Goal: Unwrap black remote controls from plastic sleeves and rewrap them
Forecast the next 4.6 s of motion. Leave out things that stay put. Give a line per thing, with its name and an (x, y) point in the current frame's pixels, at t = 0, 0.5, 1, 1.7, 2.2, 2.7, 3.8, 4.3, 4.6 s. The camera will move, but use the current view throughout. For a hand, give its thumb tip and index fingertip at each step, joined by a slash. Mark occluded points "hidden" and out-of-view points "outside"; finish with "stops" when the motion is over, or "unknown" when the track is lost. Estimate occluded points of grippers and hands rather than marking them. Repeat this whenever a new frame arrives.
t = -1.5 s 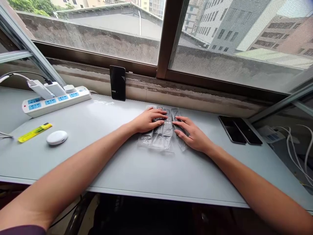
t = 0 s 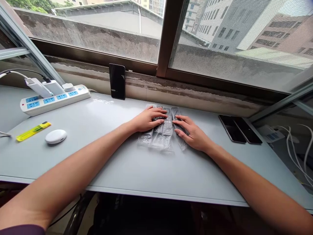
black remote control: (179, 127) (179, 127) (179, 127) (179, 127) (179, 127) (179, 127) (173, 125) stops
left hand: (164, 121)/(168, 119) (164, 121)/(168, 119) (164, 121)/(168, 119) (164, 121)/(167, 119) (164, 121)/(168, 119) (164, 121)/(168, 119) (164, 109)/(165, 115) (163, 109)/(160, 118) (160, 102)/(161, 113)

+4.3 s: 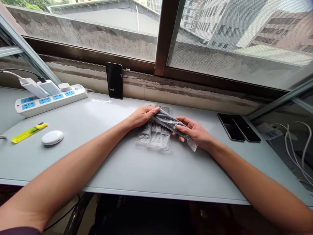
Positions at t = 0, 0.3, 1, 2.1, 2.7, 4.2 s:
left hand: (161, 108)/(158, 118) (158, 101)/(159, 112) (162, 108)/(162, 117) (163, 110)/(160, 117) stops
right hand: (176, 126)/(173, 121) (176, 127)/(172, 122) (176, 126)/(172, 123) (176, 127)/(171, 125) (174, 130)/(170, 127) (175, 130)/(170, 128)

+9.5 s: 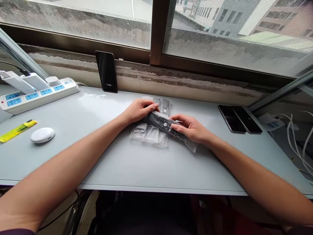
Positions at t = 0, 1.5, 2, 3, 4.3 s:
black remote control: (165, 125) (180, 108) (183, 117) (179, 119) (175, 122)
clear plastic sleeve: (169, 127) (182, 113) (185, 120) (182, 123) (179, 126)
left hand: (161, 105)/(158, 113) (161, 104)/(158, 112) (161, 104)/(158, 112) (157, 94)/(158, 111) (160, 103)/(152, 114)
right hand: (171, 126)/(167, 123) (185, 106)/(177, 110) (182, 106)/(175, 112) (178, 113)/(171, 110) (173, 120)/(166, 115)

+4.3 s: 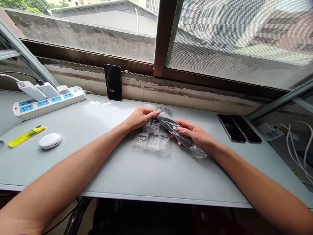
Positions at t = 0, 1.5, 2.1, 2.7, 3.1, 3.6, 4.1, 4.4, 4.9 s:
right hand: (175, 129)/(167, 123) (173, 132)/(168, 127) stops

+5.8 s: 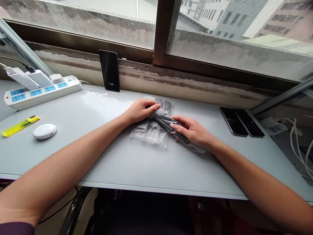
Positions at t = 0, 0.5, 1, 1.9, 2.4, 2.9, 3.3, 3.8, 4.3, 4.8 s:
black remote control: (172, 127) (172, 128) (179, 122) (172, 122) (170, 118) (169, 114) (168, 116) (170, 116) stops
clear plastic sleeve: (176, 132) (176, 132) (182, 126) (176, 126) (172, 119) (170, 115) (168, 115) (168, 113) (166, 111) (164, 110)
left hand: (163, 106)/(150, 112) (163, 106)/(150, 112) (162, 105)/(158, 114) (162, 103)/(152, 114) (158, 97)/(155, 101) (157, 92)/(149, 108) (153, 92)/(144, 107) (158, 95)/(146, 110) (160, 97)/(149, 111) (159, 98)/(146, 111)
right hand: (172, 126)/(166, 121) (171, 126)/(165, 121) (177, 116)/(174, 118) (172, 127)/(167, 122) (174, 123)/(169, 121) (176, 121)/(169, 117) (175, 122)/(170, 125) stops

